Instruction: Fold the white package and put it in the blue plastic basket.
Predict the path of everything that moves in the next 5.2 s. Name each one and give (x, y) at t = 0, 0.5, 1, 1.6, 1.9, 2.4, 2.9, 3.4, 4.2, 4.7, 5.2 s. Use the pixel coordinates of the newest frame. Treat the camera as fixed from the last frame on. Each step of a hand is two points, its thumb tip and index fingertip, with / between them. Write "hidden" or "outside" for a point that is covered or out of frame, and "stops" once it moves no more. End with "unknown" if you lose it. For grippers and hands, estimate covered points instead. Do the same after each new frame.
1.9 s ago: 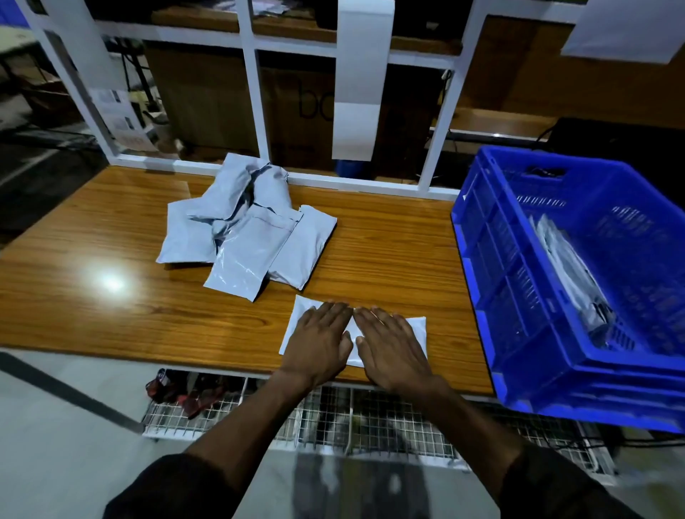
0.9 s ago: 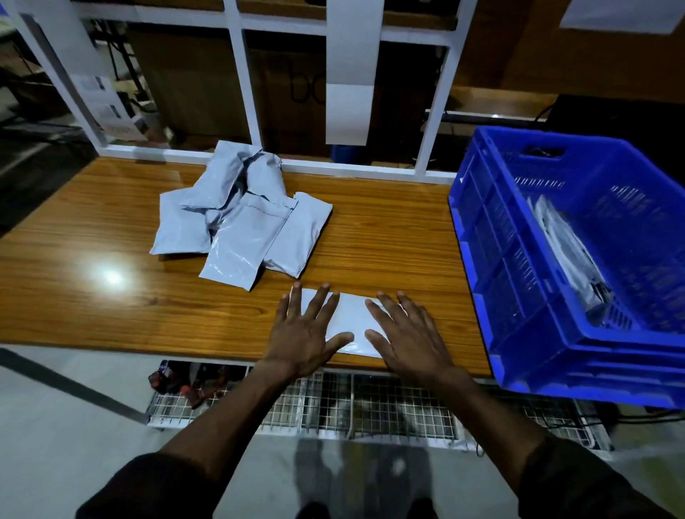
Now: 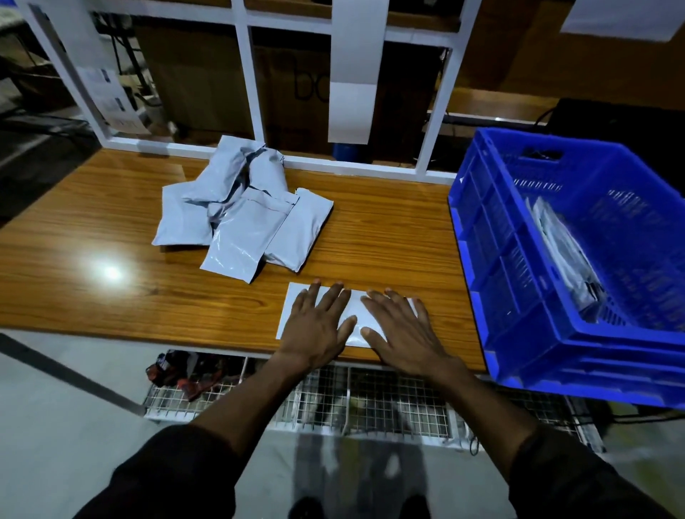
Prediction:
white plastic package: (351, 317) (353, 312) (354, 311) (397, 240) (503, 151) (651, 180) (610, 256) (622, 287) hidden hidden hidden
white plastic package: (301, 229) (301, 229) (301, 229) (301, 229) (301, 229) (301, 229) (301, 229) (301, 229) (301, 229) (307, 231) (312, 276)
left hand: (354, 318)/(346, 288) (352, 318)/(339, 286) (327, 333)/(341, 298) (354, 303)/(333, 266) (409, 314)/(394, 281) (439, 312)/(423, 293) (442, 308)/(427, 289) (429, 312)/(414, 301) (293, 292)/(269, 260) (287, 285)/(264, 262) (292, 281)/(272, 264)
right hand: (366, 327)/(365, 297) (371, 339)/(373, 331) (373, 361)/(355, 352) (416, 263)/(399, 246) (512, 185)/(503, 159) (647, 205)/(630, 188) (607, 272)/(589, 261) (570, 213)/(570, 202) (329, 269)/(317, 250) (301, 256)/(291, 227) (323, 292)/(326, 257)

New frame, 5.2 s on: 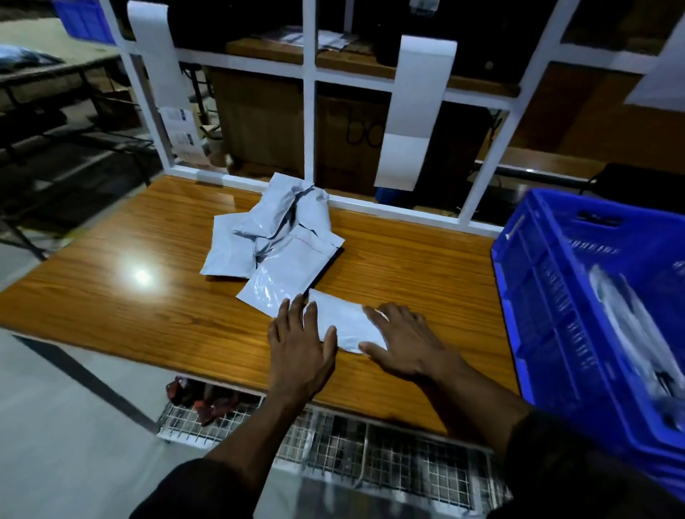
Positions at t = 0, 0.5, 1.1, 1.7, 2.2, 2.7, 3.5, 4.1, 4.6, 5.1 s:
white plastic package: (351, 323) (380, 358) (379, 361) (382, 361) (381, 362) (385, 362) (379, 324) (388, 348) (385, 349) (391, 350)
left hand: (332, 327)/(313, 306) (382, 358)/(373, 345) (380, 365)/(377, 331) (367, 361)/(358, 326) (366, 361)/(359, 325) (367, 358)/(358, 321) (359, 359)/(335, 309) (368, 363)/(357, 329) (373, 349)/(367, 331) (381, 352)/(374, 319)
right hand: (362, 342)/(367, 304) (395, 372)/(392, 347) (392, 370)/(393, 349) (397, 359)/(402, 335) (394, 366)/(395, 335) (397, 399)/(392, 357) (407, 364)/(399, 353) (405, 335)/(400, 337) (387, 364)/(383, 337) (401, 363)/(407, 330)

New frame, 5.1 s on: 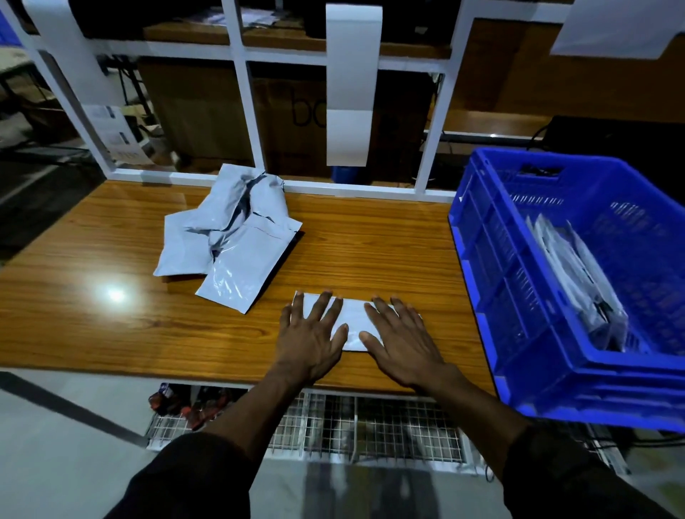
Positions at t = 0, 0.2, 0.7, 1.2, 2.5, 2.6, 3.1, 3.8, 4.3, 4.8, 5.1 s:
white plastic package: (355, 323) (357, 324) (353, 323) (349, 323) (474, 178) (518, 157) (662, 233) (613, 274) (616, 277) (604, 257) (604, 257)
left hand: (345, 326)/(337, 295) (345, 326)/(336, 297) (347, 328)/(335, 295) (353, 332)/(329, 299) (412, 329)/(397, 292) (424, 334)/(411, 298) (443, 330)/(425, 308) (440, 329)/(423, 311) (439, 329)/(422, 310) (366, 326)/(354, 311) (279, 323)/(260, 298)
right hand: (364, 333)/(369, 302) (365, 332)/(375, 299) (362, 337)/(360, 307) (365, 345)/(362, 311) (481, 210)/(469, 193) (522, 190)/(509, 172) (656, 253)/(643, 245) (612, 289)/(595, 282) (617, 283)/(595, 252) (440, 200)/(439, 199) (330, 270)/(326, 265)

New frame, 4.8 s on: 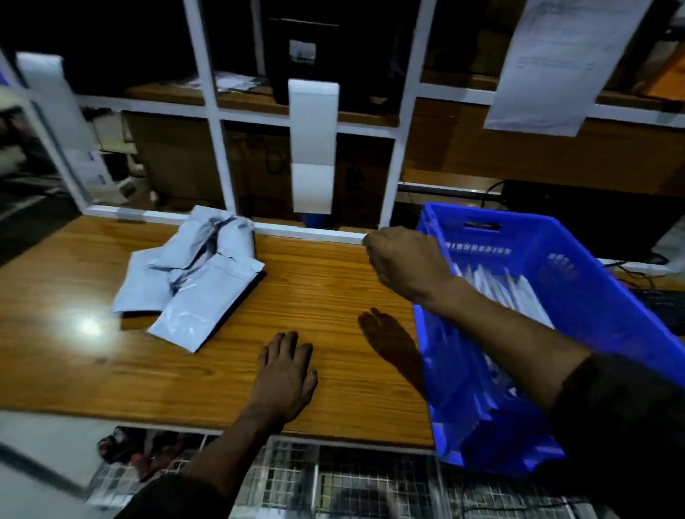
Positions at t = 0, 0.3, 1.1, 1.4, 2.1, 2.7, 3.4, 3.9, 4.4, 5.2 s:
glossy white plastic package: (207, 301) (207, 301) (232, 311) (278, 343) (287, 359) (287, 357) (290, 358) (284, 359) (285, 357) (285, 351)
left hand: (314, 368)/(306, 352) (227, 362)/(212, 336) (234, 353)/(205, 322) (255, 372)/(255, 342) (281, 365)/(279, 335) (281, 356)/(278, 334) (273, 359)/(261, 330) (278, 364)/(270, 344) (278, 365)/(266, 332) (254, 381)/(261, 355)
right hand: (375, 251)/(374, 249) (279, 311)/(277, 306) (248, 336)/(239, 310) (286, 378)/(283, 354) (293, 365)/(297, 343) (290, 362)/(291, 336) (306, 357)/(314, 329) (282, 364)/(281, 338) (289, 372)/(300, 335) (294, 405)/(288, 399)

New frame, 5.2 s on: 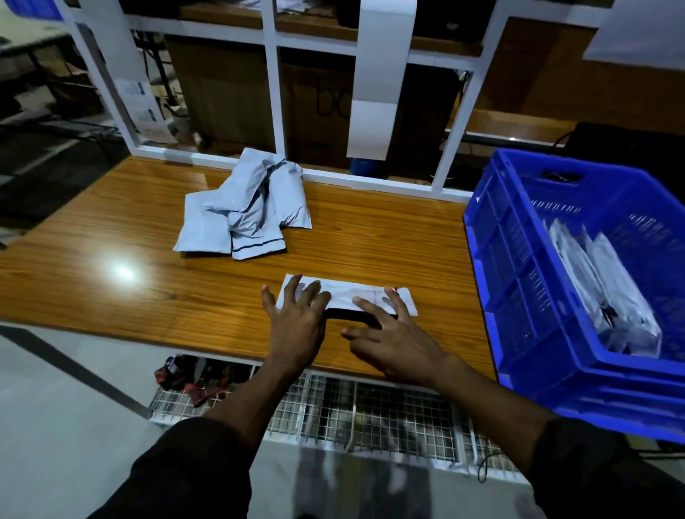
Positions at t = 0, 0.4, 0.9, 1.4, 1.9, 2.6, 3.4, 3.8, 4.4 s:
glossy white plastic package: (347, 297) (360, 272) (362, 313) (355, 319) (354, 320) (352, 319) (350, 314) (347, 297) (550, 201)
left hand: (316, 324)/(323, 300) (326, 300)/(306, 262) (344, 313)/(339, 303) (344, 318)/(338, 288) (346, 323)/(337, 286) (350, 336)/(336, 290) (323, 338)/(332, 309) (330, 316)/(318, 268) (412, 330)/(405, 303)
right hand: (361, 348)/(354, 343) (390, 278)/(374, 277) (357, 303)/(358, 300) (349, 326)/(349, 301) (363, 325)/(374, 293) (363, 331)/(368, 298) (358, 360)/(349, 345) (378, 320)/(369, 308) (566, 231)/(558, 195)

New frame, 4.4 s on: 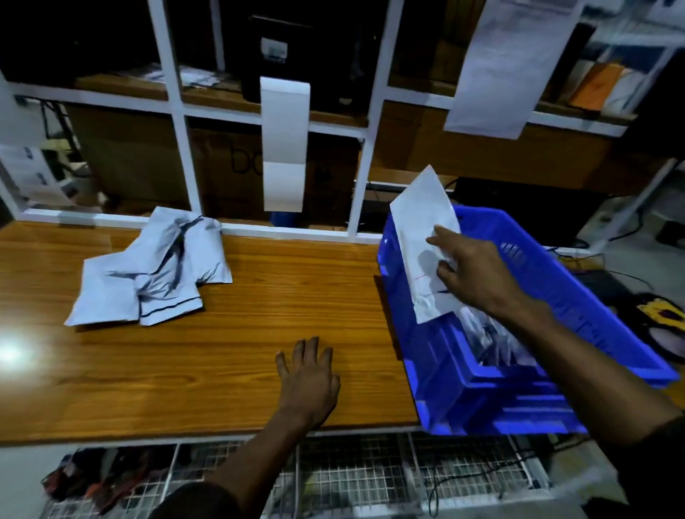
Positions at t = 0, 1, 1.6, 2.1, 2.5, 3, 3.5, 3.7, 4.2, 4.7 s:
glossy white plastic package: (427, 244) (515, 317) hidden hidden hidden hidden hidden hidden hidden hidden
puffy white plastic package: (208, 251) (208, 251) (208, 251) (208, 251) (206, 250) (229, 260) (259, 344) (276, 359) (281, 363) (280, 371)
left hand: (336, 372)/(328, 346) (368, 367)/(354, 350) (318, 362)/(303, 347) (189, 359)/(186, 339) (185, 353)/(185, 331) (185, 351)/(184, 329) (218, 360)/(213, 331) (267, 358)/(256, 344) (281, 354)/(273, 329) (278, 370)/(270, 344)
right hand: (442, 267)/(432, 239) (521, 311)/(512, 307) (379, 235)/(377, 232) (226, 308)/(231, 297) (192, 278)/(189, 255) (225, 291)/(222, 269) (294, 361)/(272, 323) (312, 373)/(287, 337) (292, 353)/(293, 333) (290, 366)/(291, 342)

